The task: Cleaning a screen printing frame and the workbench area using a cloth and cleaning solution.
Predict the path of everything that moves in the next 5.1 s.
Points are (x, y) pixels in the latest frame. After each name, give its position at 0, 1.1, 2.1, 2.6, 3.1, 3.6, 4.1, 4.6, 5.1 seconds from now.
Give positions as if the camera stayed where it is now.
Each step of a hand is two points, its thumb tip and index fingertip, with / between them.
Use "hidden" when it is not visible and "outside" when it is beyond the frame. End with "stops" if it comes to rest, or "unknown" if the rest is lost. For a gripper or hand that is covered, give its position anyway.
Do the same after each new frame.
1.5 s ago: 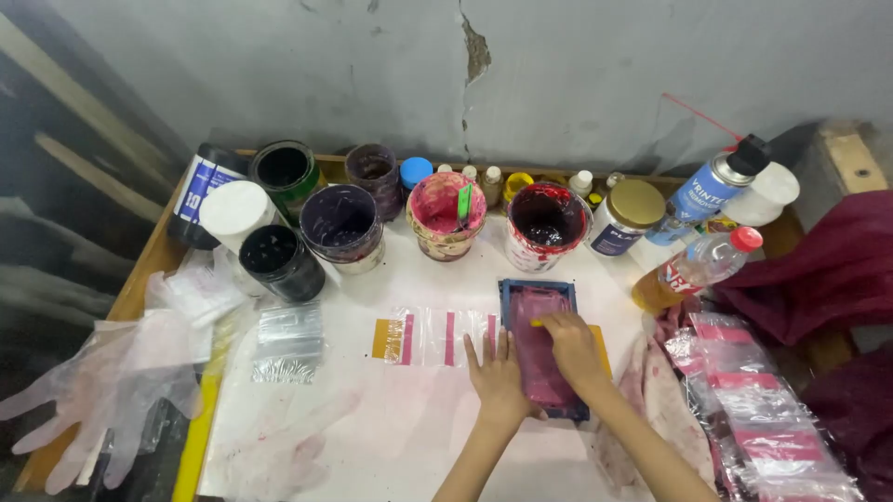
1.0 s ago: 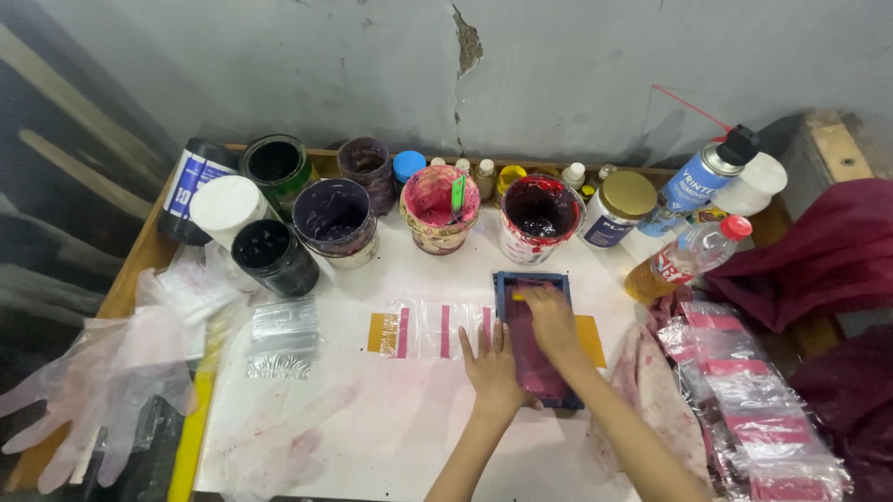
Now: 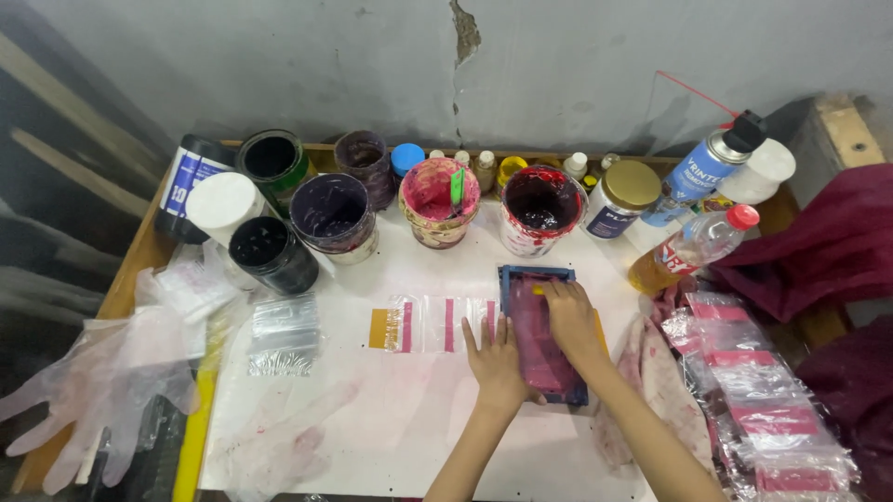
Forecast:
small yellow squeegee: (544, 290) (546, 283) (534, 371) (540, 279) (536, 349) (545, 345) (531, 282) (533, 368) (547, 280)
left hand: (540, 405)/(510, 321) (545, 409)/(512, 321) (531, 387)/(510, 319) (539, 394)/(514, 320) (537, 404)/(509, 319) (533, 395)/(513, 323) (541, 409)/(511, 326) (537, 399)/(510, 321) (539, 406)/(511, 326)
right hand: (551, 292)/(542, 289) (558, 289)/(550, 297) (541, 388)/(528, 372) (548, 284)/(535, 283) (542, 379)/(530, 344) (550, 351)/(538, 346) (540, 286)/(529, 281) (538, 384)/(530, 368) (556, 284)/(544, 282)

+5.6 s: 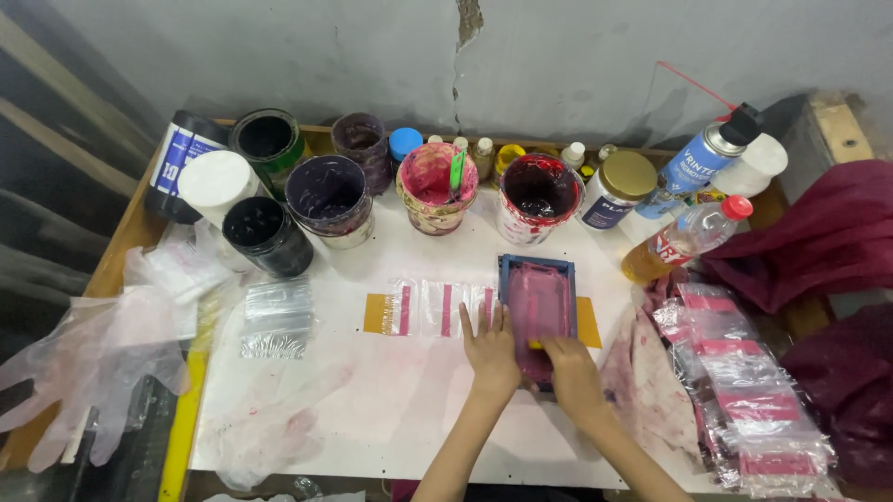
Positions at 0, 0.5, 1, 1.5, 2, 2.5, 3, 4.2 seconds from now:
small yellow squeegee: (540, 344) (544, 280) (529, 321) (530, 364) (532, 375) (527, 384) hidden hidden
left hand: (509, 358)/(509, 306) (499, 358)/(511, 307) (510, 348)/(510, 304) (529, 388)/(505, 306) (517, 366)/(492, 316) (420, 353)/(426, 314) (467, 354)/(425, 308) (465, 353)/(422, 305)
right hand: (554, 358)/(537, 341) (546, 285)/(540, 281) (545, 333)/(525, 316) (540, 379)/(525, 363) (555, 396)/(534, 373) (505, 337)/(515, 341) (492, 331)/(505, 346) (503, 330)/(514, 350)

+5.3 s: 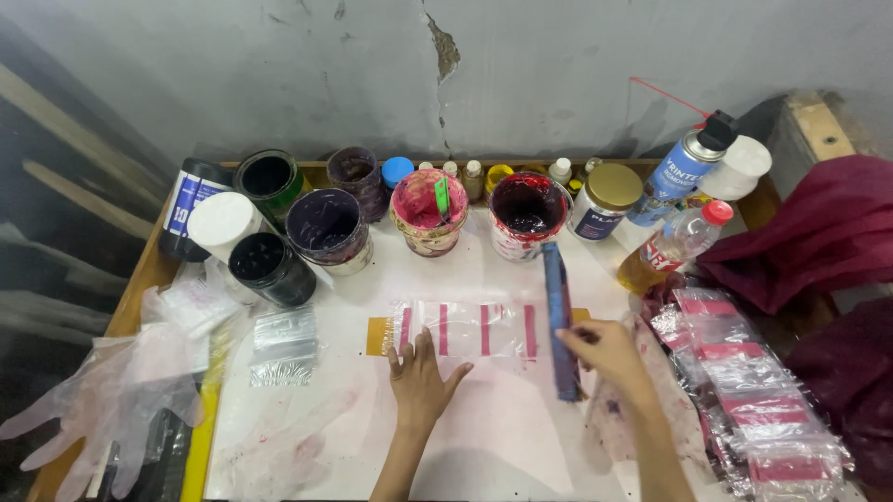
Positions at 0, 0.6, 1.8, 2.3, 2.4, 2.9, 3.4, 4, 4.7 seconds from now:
blue screen printing frame with pink mesh: (561, 322) (448, 342) (208, 453) (223, 451) stops
small yellow squeegee: hidden (523, 378) (286, 444) stops
ink-stained white cloth: (650, 397) (650, 397) (650, 397) (650, 397) (650, 397) (647, 393) (611, 383) (568, 400) (563, 402)
left hand: (470, 366)/(423, 328) (376, 392)/(369, 367) (213, 478)/(214, 474) (468, 372)/(483, 334) (511, 371)/(501, 339) (528, 391)/(509, 350) (603, 391)/(583, 403) (560, 451)/(547, 421) (533, 419)/(534, 413)
right hand: (560, 340)/(559, 340) (442, 394)/(465, 399) (324, 430)/(321, 405) (632, 357)/(638, 362) (607, 366)/(638, 336) (638, 369)/(633, 351) (645, 380)/(644, 367) (595, 392)/(597, 379) (644, 412)/(643, 359)

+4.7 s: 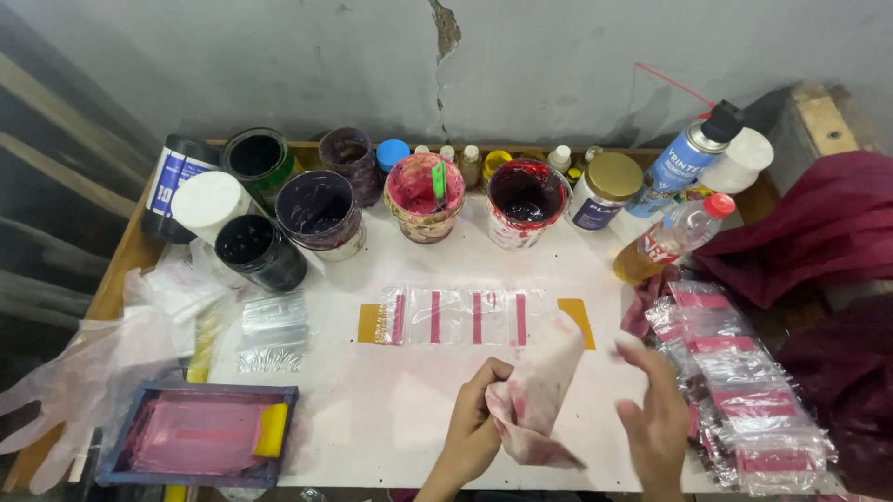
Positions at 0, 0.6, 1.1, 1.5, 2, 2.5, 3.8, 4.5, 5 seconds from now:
ink-stained white cloth: (539, 393) (586, 402) (610, 416) (575, 417) (568, 431) (578, 281) (537, 257) (542, 271) (546, 304)
left hand: (513, 406)/(515, 400) (541, 437)/(518, 353) (527, 381)/(554, 402) (543, 409)/(543, 400) (554, 412)/(573, 385) (524, 374)/(507, 341) (514, 359)/(500, 339) stops
right hand: (623, 400)/(624, 349) (593, 411)/(578, 397) (541, 443)/(540, 443) (569, 410)/(567, 398) (581, 408)/(578, 391) (526, 295)/(508, 298) (508, 290)/(497, 292) (519, 286)/(491, 283) (505, 300)/(491, 295)

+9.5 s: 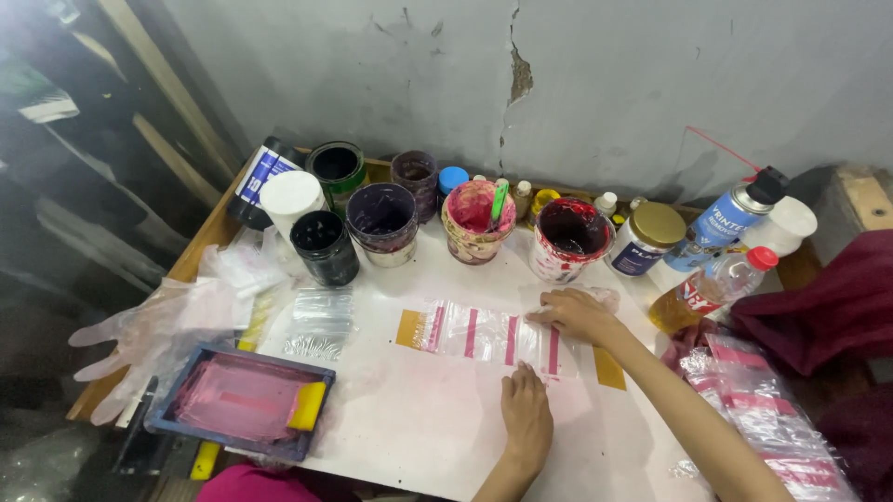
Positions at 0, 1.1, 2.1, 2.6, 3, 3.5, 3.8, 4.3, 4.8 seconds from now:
ink-stained white cloth: (600, 301) (593, 296) (586, 303) (581, 298) (593, 280) (600, 285) (614, 291) (629, 300) (601, 288)
right hand: (548, 317)/(526, 321) (534, 316)/(524, 318) (537, 327)/(519, 320) (555, 328)/(525, 330) (554, 297)/(527, 300) (556, 305)/(542, 294) (574, 312)/(541, 306) (602, 318)/(564, 314) (568, 310)/(553, 291)

